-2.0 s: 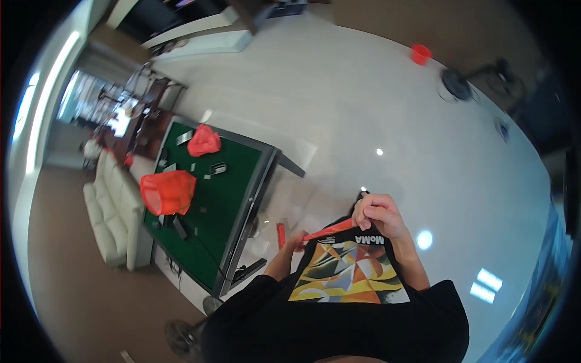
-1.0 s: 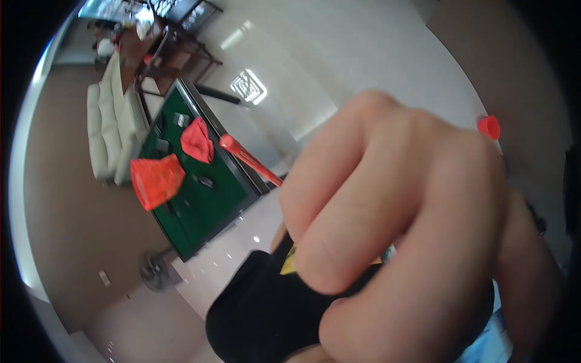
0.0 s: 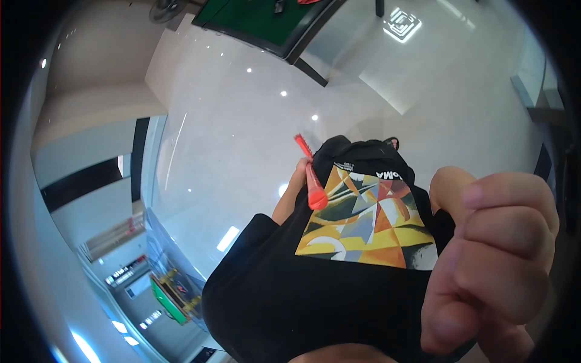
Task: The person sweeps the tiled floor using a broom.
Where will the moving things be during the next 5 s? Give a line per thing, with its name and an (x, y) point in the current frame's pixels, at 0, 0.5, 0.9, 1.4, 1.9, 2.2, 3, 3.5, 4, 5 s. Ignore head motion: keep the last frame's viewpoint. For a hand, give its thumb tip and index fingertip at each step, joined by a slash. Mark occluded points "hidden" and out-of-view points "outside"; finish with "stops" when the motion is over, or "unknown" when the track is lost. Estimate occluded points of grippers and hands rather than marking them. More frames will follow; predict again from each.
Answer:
red broom: (310, 169) (284, 202) (244, 239) (197, 238) (165, 236) (169, 268) (168, 296) (178, 316) (200, 319) (214, 340)
left hand: (311, 158)/(311, 162) (292, 196)/(293, 198) (267, 220)/(270, 220) unknown
right hand: (451, 332)/(471, 283) (203, 305)/(203, 281) (197, 256)/(208, 253) unknown

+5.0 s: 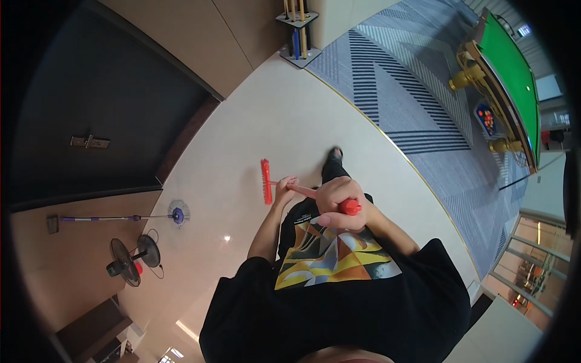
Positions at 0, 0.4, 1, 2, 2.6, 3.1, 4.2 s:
red broom: (296, 188) (287, 115) (268, 50) (301, 58) (261, 69) (224, 84) (363, 119)
left hand: (298, 182)/(297, 179) (287, 141)/(285, 139) (277, 76)/(273, 78) (314, 77)/(307, 72) (280, 81)/(278, 81) (245, 85)/(240, 85) (371, 129)/(373, 124)
right hand: (319, 219)/(340, 214) (299, 56)/(318, 61) (260, 15)/(275, 17) (315, 45)/(319, 54) (256, 50)/(270, 55) (234, 85)/(237, 88) (393, 115)/(400, 128)

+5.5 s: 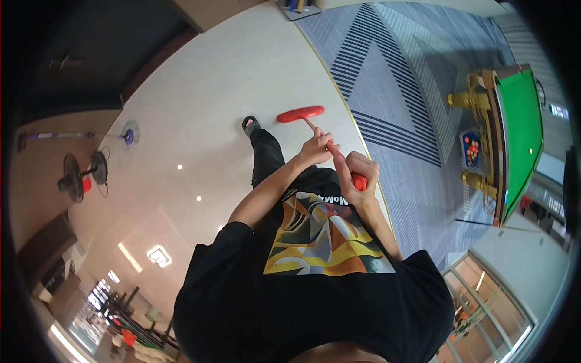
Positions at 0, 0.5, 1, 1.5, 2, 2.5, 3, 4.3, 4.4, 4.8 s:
red broom: (322, 137) (262, 148) (194, 124) (236, 153) (314, 225) (297, 142) (318, 122) (264, 229) (248, 212) (264, 229)
left hand: (339, 150)/(332, 143) (282, 144)/(280, 140) (215, 127)/(213, 125) (255, 153)/(255, 150) (320, 213)/(321, 207) (309, 140)/(309, 134) (328, 145)/(328, 129) (280, 214)/(279, 209) (263, 198)/(261, 194) (278, 213)/(277, 210)
right hand: (338, 154)/(347, 169) (255, 198)/(277, 200) (189, 160)/(198, 167) (240, 190)/(247, 199) (323, 265)/(329, 272) (304, 184)/(310, 197) (331, 164)/(333, 174) (277, 265)/(287, 271) (258, 249)/(268, 255) (268, 266)/(276, 271)

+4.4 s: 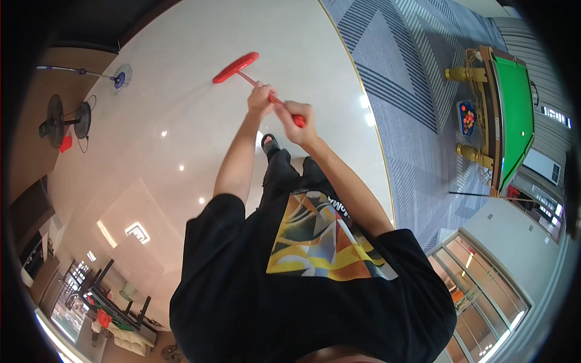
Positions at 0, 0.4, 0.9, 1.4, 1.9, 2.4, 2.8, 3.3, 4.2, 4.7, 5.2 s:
red broom: (261, 90) (278, 110) (394, 202) (426, 147) (404, 145) (409, 219) (389, 252) (336, 227) (377, 292) (389, 294) (381, 275)
left hand: (273, 97)/(272, 93) (290, 112)/(289, 109) (391, 198)/(390, 196) (415, 151)/(414, 145) (390, 151)/(389, 140) (395, 217)/(396, 209) (382, 240)/(381, 232) (329, 210)/(329, 204) (373, 281)/(372, 275) (378, 280)/(376, 276) (366, 256)/(367, 252)
right hand: (278, 108)/(289, 121) (287, 137)/(295, 149) (417, 229)/(416, 239) (448, 181)/(446, 192) (426, 183)/(424, 195) (429, 257)/(427, 264) (407, 286)/(410, 290) (352, 271)/(361, 274) (385, 319)/(383, 323) (384, 329)/(388, 330) (387, 310)/(385, 312)

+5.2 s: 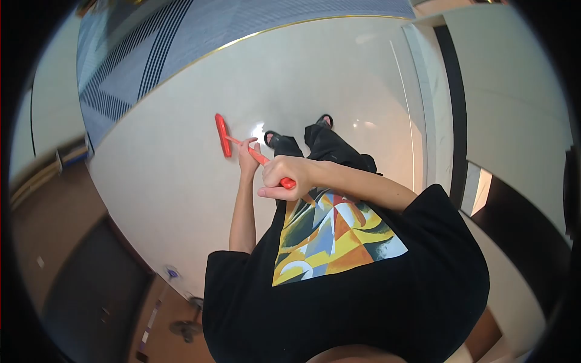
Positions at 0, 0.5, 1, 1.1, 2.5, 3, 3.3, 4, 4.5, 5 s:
red broom: (251, 151) (371, 92) (436, 64) (442, 49) (447, 140) (392, 184) (407, 217) (396, 268) (402, 283) (425, 283)
left hand: (258, 144)/(254, 140) (359, 88)/(361, 85) (423, 66)/(421, 65) (426, 55)/(424, 52) (396, 109)/(397, 103) (401, 165)/(401, 154) (411, 199)/(411, 190) (401, 258)/(402, 251) (403, 277)/(404, 272) (418, 282)/(418, 280)
right hand: (265, 193)/(289, 184) (368, 147)/(380, 147) (431, 79)/(438, 92) (446, 55)/(448, 68) (490, 278)/(477, 271) (403, 272)/(402, 268) (330, 222)/(326, 216) (344, 284)/(343, 281) (367, 307)/(365, 304) (370, 305)/(367, 302)

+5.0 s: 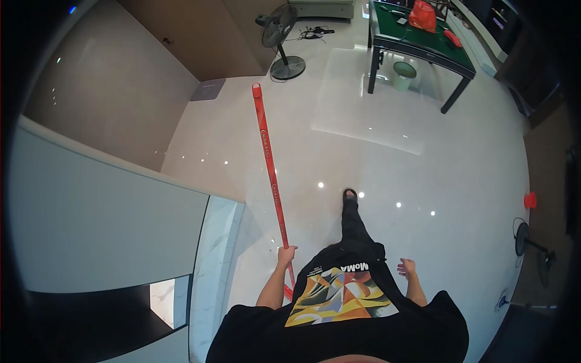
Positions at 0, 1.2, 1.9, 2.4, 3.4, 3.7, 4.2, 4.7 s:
red broom: (281, 220) (252, 130) (133, 119) (85, 132) (115, 103) (107, 97) (113, 83) (113, 56)
left hand: (296, 247)/(294, 252) (252, 138)/(254, 145) (128, 119)/(134, 119) (70, 135)/(72, 134) (109, 104)/(110, 103) (101, 96)/(103, 96) (104, 82)/(106, 82) (106, 49)/(107, 50)
right hand: (400, 258)/(400, 260) (224, 52)/(224, 51) (153, 86)/(157, 92) (96, 134)/(97, 136) (120, 108)/(122, 108) (110, 102)/(113, 101) (115, 89)/(121, 88) (116, 64)/(117, 68)

